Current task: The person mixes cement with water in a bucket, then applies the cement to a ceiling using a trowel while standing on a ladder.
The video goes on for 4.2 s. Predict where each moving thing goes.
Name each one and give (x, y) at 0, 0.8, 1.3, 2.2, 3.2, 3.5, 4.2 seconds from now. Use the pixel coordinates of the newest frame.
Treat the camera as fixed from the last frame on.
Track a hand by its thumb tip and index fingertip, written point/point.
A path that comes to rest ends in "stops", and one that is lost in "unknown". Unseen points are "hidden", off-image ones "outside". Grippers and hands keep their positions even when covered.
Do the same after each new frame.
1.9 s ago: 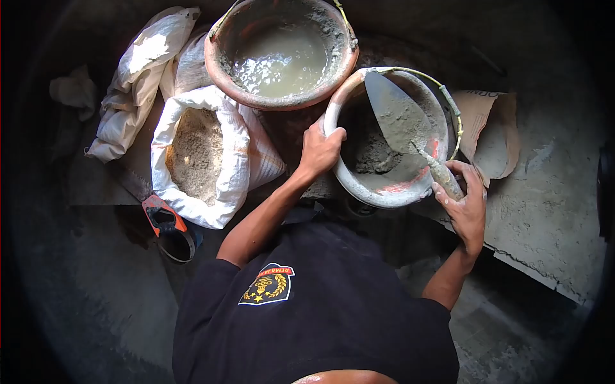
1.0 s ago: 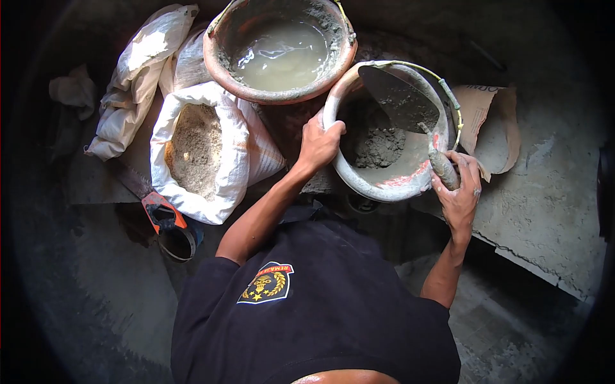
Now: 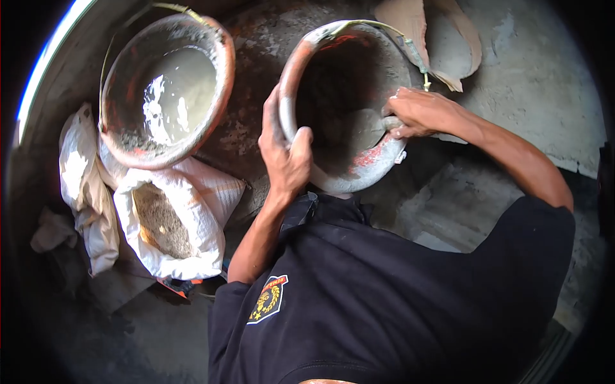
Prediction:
cement-crusted orange mortar bucket: (345, 108) (332, 103) (325, 104) (338, 117) (336, 113) (337, 114) (347, 116)
wooden-handled metal trowel: (379, 125) (358, 118) (355, 115) (364, 144) (348, 126) (346, 119) (387, 88)
left hand: (303, 133)/(281, 87) (288, 145)/(259, 106) (285, 148)/(255, 114) (297, 167)/(275, 127) (287, 159)/(254, 119) (286, 157)/(257, 116) (301, 154)/(273, 109)
right hand: (398, 135)/(389, 111) (373, 104)/(377, 116) (368, 111)/(399, 126) (368, 138)/(392, 152) (365, 122)/(368, 149) (354, 119)/(368, 132) (401, 96)/(399, 94)

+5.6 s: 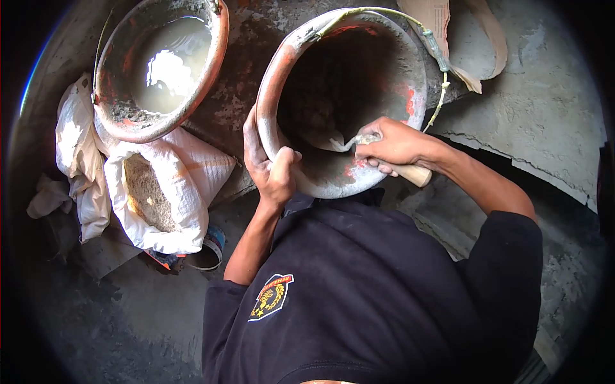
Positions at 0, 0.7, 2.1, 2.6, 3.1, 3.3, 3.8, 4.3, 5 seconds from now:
cement-crusted orange mortar bucket: (342, 103) (341, 101) (353, 100) (356, 111) (354, 101) (351, 101) (347, 101) (354, 106) (340, 97)
wooden-handled metal trowel: (346, 145) (362, 105) (411, 95) (368, 147) (338, 128) (347, 104) (365, 120) (387, 108) (362, 106)
left hand: (287, 149)/(259, 101) (288, 152)/(255, 111) (302, 139)/(282, 93) (302, 151)/(287, 106) (291, 141)/(266, 95) (287, 144)/(262, 98) (285, 146)/(258, 99) (295, 142)/(272, 96) (282, 129)/(257, 83)
right hand: (361, 156)/(364, 160) (378, 105)/(382, 117) (414, 99)/(434, 100) (371, 144)/(392, 150) (345, 126)/(357, 143) (362, 108)/(373, 120) (372, 124)/(378, 136) (400, 110)/(404, 106) (376, 105)/(381, 112)

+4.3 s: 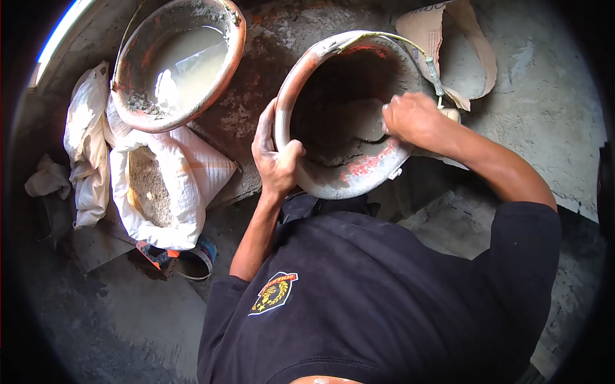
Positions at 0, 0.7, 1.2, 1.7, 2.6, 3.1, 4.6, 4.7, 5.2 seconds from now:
cement-crusted orange mortar bucket: (350, 115) (338, 107) (343, 109) (338, 106) (315, 94) (314, 95) (305, 94) stops
wooden-handled metal trowel: (380, 121) (357, 120) (376, 107) (363, 155) (350, 104) (355, 91) (344, 117) (353, 102) (365, 87)
left hand: (296, 144)/(278, 103) (285, 131)/(266, 90) (305, 134)/(290, 90) (289, 135)/(273, 94) (270, 129)/(243, 94) (268, 123)/(243, 91) (262, 121)/(239, 89) (264, 124)/(244, 91) (261, 119)/(240, 88)
right hand: (392, 122)/(395, 119) (370, 119)/(375, 125) (392, 112)/(396, 116) (368, 156)/(382, 149) (355, 95)/(370, 111) (368, 92)/(374, 91) (360, 102)/(361, 101) (366, 96)/(368, 96) (377, 80)/(382, 77)

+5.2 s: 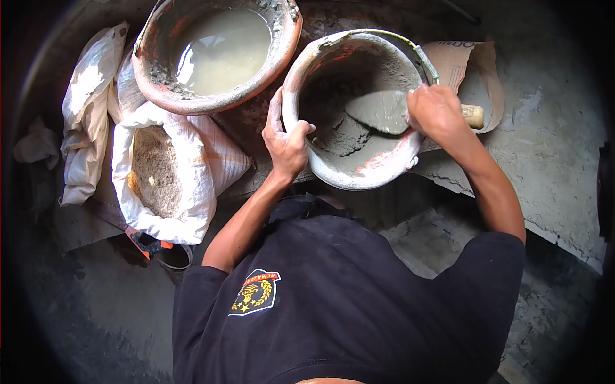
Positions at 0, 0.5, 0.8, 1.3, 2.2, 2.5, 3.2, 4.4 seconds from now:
cement-crusted orange mortar bucket: (356, 109) (358, 111) (371, 114) (376, 116) (365, 123) (369, 124) (393, 141) (386, 165)
wooden-handled metal trowel: (402, 113) (403, 108) (402, 115) (402, 114) (393, 112) (400, 112) (410, 154) (390, 169)
left hand: (305, 123)/(287, 86) (304, 125)/(286, 90) (303, 123)/(292, 99) (307, 130)/(296, 105) (303, 163)/(297, 150) (308, 165)/(300, 152) (317, 133)/(299, 108) (372, 118)/(373, 118)
right hand: (413, 109)/(419, 108) (419, 118)/(420, 103) (430, 139)/(435, 113) (421, 125)/(438, 98) (422, 117)/(421, 87) (430, 121)/(423, 89) (455, 145)/(454, 120) (447, 200)/(429, 197)

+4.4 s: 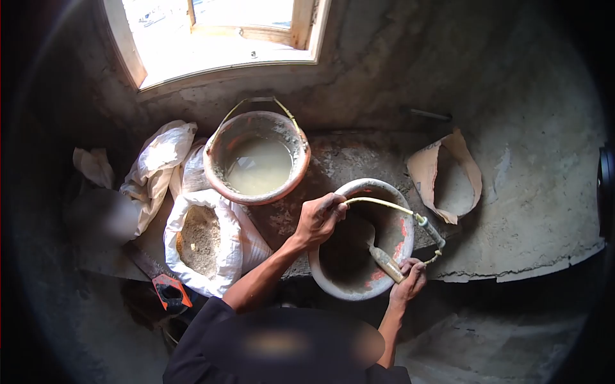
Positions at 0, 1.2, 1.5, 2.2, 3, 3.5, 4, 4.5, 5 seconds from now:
cement-crusted orange mortar bucket: (361, 239) outside outside outside outside hidden hidden hidden hidden
wooden-handled metal trowel: (372, 249) outside outside outside outside hidden hidden hidden hidden
left hand: (343, 204)/(344, 205) outside outside outside outside unknown
right hand: (422, 263)/(408, 267) outside outside outside unknown

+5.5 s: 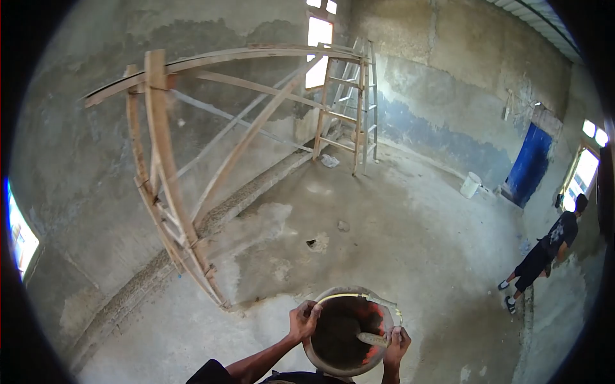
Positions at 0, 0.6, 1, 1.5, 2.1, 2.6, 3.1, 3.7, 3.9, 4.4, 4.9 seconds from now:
cement-crusted orange mortar bucket: (347, 331) (384, 209) (393, 167) (398, 141) (396, 126) (396, 119) (392, 113) (385, 107) (386, 103) (384, 93) (378, 97)
wooden-handled metal trowel: (359, 336) (393, 214) (399, 172) (403, 145) (400, 129) (399, 121) (394, 116) (387, 109) (387, 104) (384, 94) (378, 99)
left hand: (319, 305)/(319, 308) (363, 192)/(363, 198) (377, 155)/(376, 159) (384, 133)/(384, 136) (385, 121)/(386, 123) (386, 114)/(387, 115) (384, 110)/(384, 111) (378, 104)/(379, 105) (378, 100)/(379, 102) (378, 90)/(378, 92) (372, 94)/(372, 95)
right hand: (397, 326)/(390, 335) (414, 205)/(411, 212) (416, 166)/(412, 171) (414, 140)/(412, 143) (410, 125)/(409, 128) (406, 118)/(406, 120) (400, 112)/(399, 114) (390, 105)/(391, 107) (389, 101)/(389, 102) (385, 89)/(385, 91) (378, 93)/(378, 95)

